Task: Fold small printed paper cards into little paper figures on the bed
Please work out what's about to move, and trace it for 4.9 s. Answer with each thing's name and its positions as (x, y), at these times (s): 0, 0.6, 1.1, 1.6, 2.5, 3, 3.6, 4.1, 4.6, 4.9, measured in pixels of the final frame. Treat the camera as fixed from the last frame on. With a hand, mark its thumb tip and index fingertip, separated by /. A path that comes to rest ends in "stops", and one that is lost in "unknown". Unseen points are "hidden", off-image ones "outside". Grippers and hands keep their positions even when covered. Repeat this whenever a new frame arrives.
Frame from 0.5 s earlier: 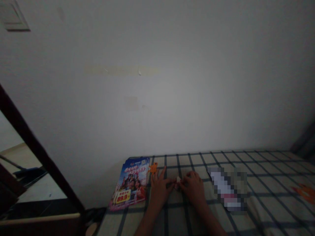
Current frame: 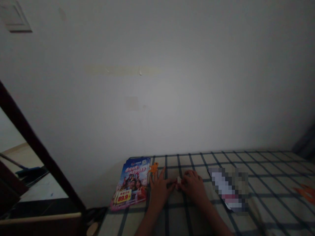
right hand: (181, 183)/(183, 182) (181, 188)/(183, 183) (185, 185)/(183, 183) (183, 187)/(183, 183) (186, 185)/(182, 182) (184, 186)/(183, 182) (184, 188)/(183, 180) (184, 187)/(184, 180) (188, 183)/(187, 182) (187, 183)/(186, 180)

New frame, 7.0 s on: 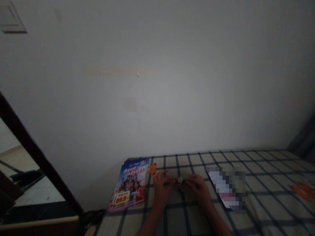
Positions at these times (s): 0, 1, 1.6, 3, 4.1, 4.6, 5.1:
small folded printed paper: (180, 182) (179, 181) (179, 182) (178, 182) (177, 176) stops
left hand: (173, 180)/(173, 180) (167, 179)/(168, 180) (166, 181)/(166, 176) (173, 181)/(168, 179) (176, 185)/(173, 185) (175, 183)/(173, 178) (176, 185)/(175, 177)
right hand: (187, 182)/(186, 181) (189, 179)/(190, 180) (188, 179)/(188, 178) (184, 181)/(187, 180) (186, 186)/(177, 177) stops

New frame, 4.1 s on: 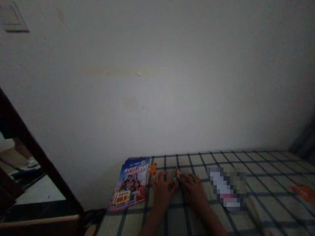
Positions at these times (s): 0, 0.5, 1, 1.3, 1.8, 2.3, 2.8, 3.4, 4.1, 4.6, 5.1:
small folded printed paper: (178, 176) (177, 179) (177, 178) (178, 178) (179, 180) stops
left hand: (176, 185)/(174, 185) (175, 183)/(173, 178) (177, 185)/(175, 177) (178, 188)/(176, 179) (178, 187)/(177, 176) (179, 187)/(177, 176) (179, 187)/(177, 176) (180, 189)/(178, 176) (180, 188)/(178, 174) stops
right hand: (186, 187)/(177, 177) (184, 188)/(176, 177) (186, 187)/(178, 177) (187, 187)/(180, 181) (188, 188)/(180, 183) (189, 188)/(181, 182) (187, 187)/(181, 183) (183, 181)/(182, 180) (181, 177)/(182, 176) (181, 175)/(181, 175) (181, 173)/(180, 173)

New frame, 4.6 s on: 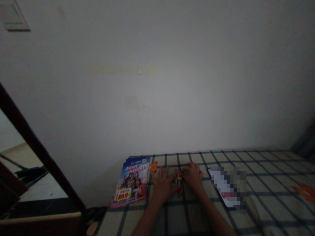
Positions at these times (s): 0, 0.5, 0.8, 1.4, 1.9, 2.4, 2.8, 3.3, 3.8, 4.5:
left hand: (180, 187)/(177, 172) (180, 187)/(177, 172) (179, 187)/(177, 172) (180, 187)/(175, 170) (179, 188)/(178, 174) (174, 181)/(173, 179) (173, 180)/(170, 177) (172, 178)/(170, 178) (172, 179)/(168, 174) (177, 182)/(175, 183)
right hand: (181, 174)/(181, 174) (181, 172)/(181, 172) (182, 171)/(181, 171) (182, 171)/(180, 170) (183, 173)/(181, 170) (187, 174)/(187, 172) (189, 175)/(189, 175) (186, 177)/(184, 177) (183, 179)/(182, 177) (185, 177)/(183, 173)

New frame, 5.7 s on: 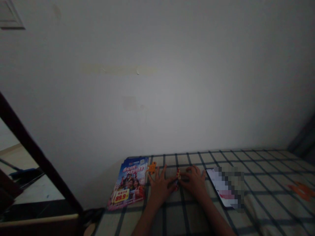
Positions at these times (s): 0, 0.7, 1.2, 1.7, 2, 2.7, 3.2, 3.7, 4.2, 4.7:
left hand: (177, 185)/(177, 177) (176, 185)/(177, 177) (177, 190)/(176, 177) (176, 193)/(175, 177) (177, 191)/(175, 178) stops
right hand: (181, 180)/(180, 174) (178, 187)/(181, 174) (178, 187)/(180, 174) (178, 187)/(180, 174) (181, 185)/(181, 178) (182, 185)/(180, 183) (181, 179)/(180, 177) (181, 175)/(179, 173) (180, 177)/(179, 176) (180, 181)/(179, 177)

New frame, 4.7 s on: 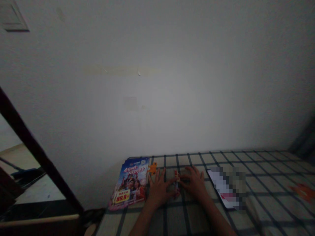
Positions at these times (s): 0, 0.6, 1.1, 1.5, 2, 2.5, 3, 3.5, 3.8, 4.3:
left hand: (178, 192)/(175, 178) (177, 191)/(175, 178) (177, 191)/(175, 177) (178, 194)/(176, 178) (178, 197)/(175, 178) (173, 184)/(174, 181) stops
right hand: (180, 182)/(180, 177) (181, 190)/(180, 176) (179, 193)/(180, 176) (180, 192)/(180, 176) (180, 192)/(181, 177) (186, 185)/(186, 184) (188, 181)/(188, 182) (190, 180)/(188, 178) (190, 180)/(188, 176) (192, 180)/(190, 175)

